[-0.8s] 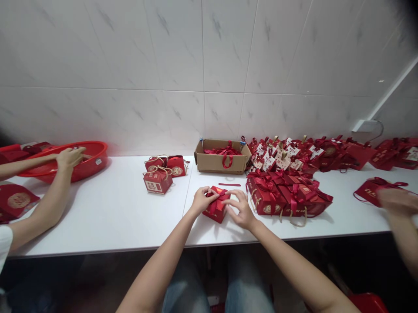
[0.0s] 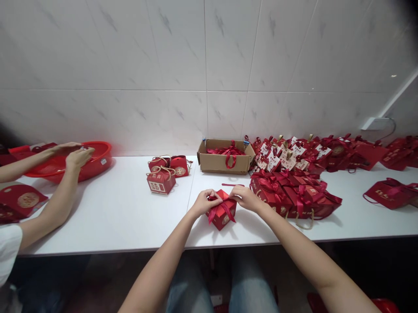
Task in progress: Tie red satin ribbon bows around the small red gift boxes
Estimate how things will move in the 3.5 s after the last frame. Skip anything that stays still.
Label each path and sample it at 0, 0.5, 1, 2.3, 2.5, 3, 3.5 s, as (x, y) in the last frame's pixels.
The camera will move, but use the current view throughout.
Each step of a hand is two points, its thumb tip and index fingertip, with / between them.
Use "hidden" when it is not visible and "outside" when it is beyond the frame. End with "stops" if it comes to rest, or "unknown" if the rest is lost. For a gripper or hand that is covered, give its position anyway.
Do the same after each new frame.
small red gift box with tied bow: (221, 211) (221, 211) (220, 211) (217, 214) (218, 214) (281, 203) (333, 195)
left hand: (223, 201)/(211, 200) (219, 196)/(214, 199) (217, 194)/(212, 198) (199, 217)/(199, 210) (199, 217)/(201, 212) stops
right hand: (232, 196)/(230, 200) (229, 195)/(225, 192) (217, 201)/(217, 202) (231, 225)/(235, 191) (225, 232)/(231, 198) unknown

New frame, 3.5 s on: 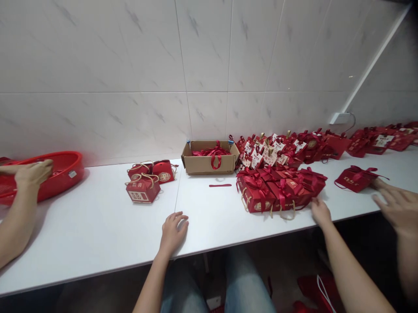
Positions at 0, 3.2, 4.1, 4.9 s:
small red gift box with gold cord handles: (143, 190) (194, 195) (194, 195) (200, 197)
left hand: (186, 222)/(188, 219) (193, 208)/(184, 190) (188, 211)/(182, 189) (184, 210)/(192, 196)
right hand: (314, 195)/(317, 191) (310, 221)/(306, 214) (310, 223)/(309, 215) (218, 163)/(216, 164)

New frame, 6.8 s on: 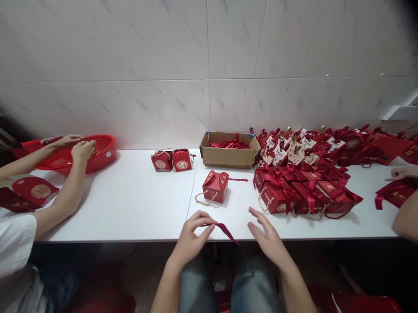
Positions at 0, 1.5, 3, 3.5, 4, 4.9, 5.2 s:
small red gift box with gold cord handles: (215, 187) (225, 212) (226, 215) (222, 218) stops
red satin ribbon: (223, 229) (241, 228) (243, 231) (233, 208) (234, 206) (223, 209) (222, 209)
left hand: (214, 226)/(218, 225) (226, 217)/(224, 200) (223, 208)/(227, 209) (219, 190)/(223, 189) (208, 198)/(208, 197) (207, 200)/(208, 196) (208, 197)/(210, 192)
right hand: (250, 224)/(250, 209) (237, 208)/(231, 224) (235, 209)/(238, 228) (231, 195)/(227, 197) (227, 189)/(228, 195) (217, 200)/(215, 207) (217, 200)/(217, 208)

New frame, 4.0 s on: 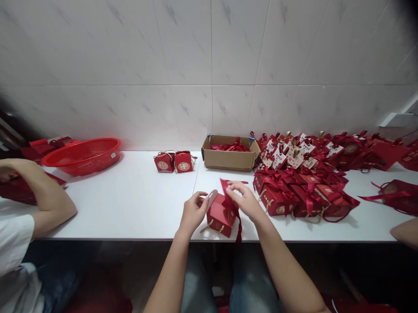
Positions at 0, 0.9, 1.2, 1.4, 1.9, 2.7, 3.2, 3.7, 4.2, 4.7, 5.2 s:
red satin ribbon: (234, 206) (223, 209) (222, 209) (221, 206) (220, 200) (217, 201) (227, 205) (226, 205) (223, 203) (225, 207) (225, 208)
left hand: (209, 198)/(209, 197) (208, 199)/(209, 196) (210, 197)/(211, 193) (213, 196)/(214, 198) (198, 187)/(194, 191) (181, 200)/(178, 198) (215, 197)/(214, 200) (217, 199)/(211, 204) (215, 199)/(211, 202) (212, 204)/(207, 210) (211, 205)/(207, 212)
right hand: (228, 189)/(228, 195) (218, 200)/(216, 207) (218, 200)/(217, 208) (219, 201)/(216, 207) (242, 196)/(240, 202) (244, 229)/(250, 220) (243, 210)/(241, 210) (238, 211)/(239, 211) (237, 205)/(242, 216) (242, 213)/(245, 222) (246, 216)/(253, 228)

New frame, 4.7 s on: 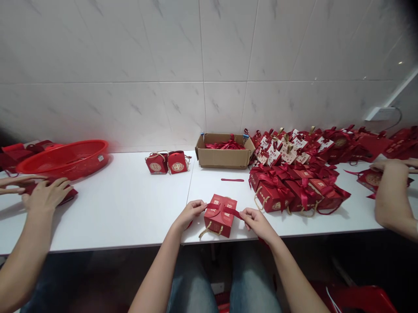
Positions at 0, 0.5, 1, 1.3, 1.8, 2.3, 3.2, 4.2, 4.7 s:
red satin ribbon: (221, 208) (222, 208) (221, 208) (224, 207) (225, 207) (225, 206) (221, 203) (219, 197) (224, 164)
left hand: (208, 205)/(203, 211) (208, 206)/(204, 213) (208, 208)/(206, 214) (209, 211)/(207, 217) (201, 211)/(190, 223) (171, 209)/(170, 213) (206, 175)/(200, 162) (217, 163)/(214, 165) (226, 166)/(224, 169)
right hand: (240, 212)/(242, 221) (243, 215)/(250, 226) (241, 209)/(248, 221) (240, 205)/(246, 215) (250, 205)/(260, 216) (267, 203)/(266, 213) (249, 173)/(256, 160) (241, 164)/(244, 161) (225, 168)/(220, 164)

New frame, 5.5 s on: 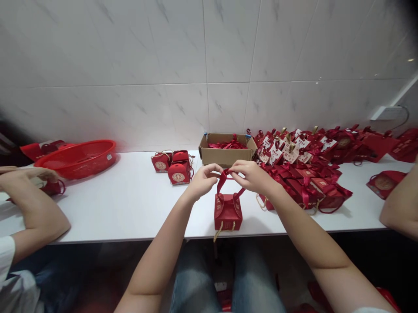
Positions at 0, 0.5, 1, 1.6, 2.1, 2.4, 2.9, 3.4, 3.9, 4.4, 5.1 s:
red satin ribbon: (225, 174) (234, 171) (224, 187) (228, 202) (229, 202) (228, 204) (230, 203) (230, 204) (231, 204) (230, 204) (233, 200)
left hand: (218, 181)/(224, 174) (217, 171)/(214, 166) (187, 183)/(181, 179) (176, 206)/(175, 204) (209, 200)/(208, 192) (224, 204)/(221, 194) (216, 198)/(213, 199) (223, 203)/(214, 203) (224, 204)/(213, 211) (223, 202)/(213, 210) (224, 203)/(217, 196)
right hand: (232, 174)/(226, 176) (238, 170)/(234, 167) (258, 177)/(255, 180) (279, 211)/(281, 223) (255, 207)/(254, 194) (233, 211)/(227, 191) (243, 201)/(245, 191) (238, 206)/(245, 215) (242, 204)/(246, 214) (246, 204)/(250, 214) (242, 194)/(240, 194)

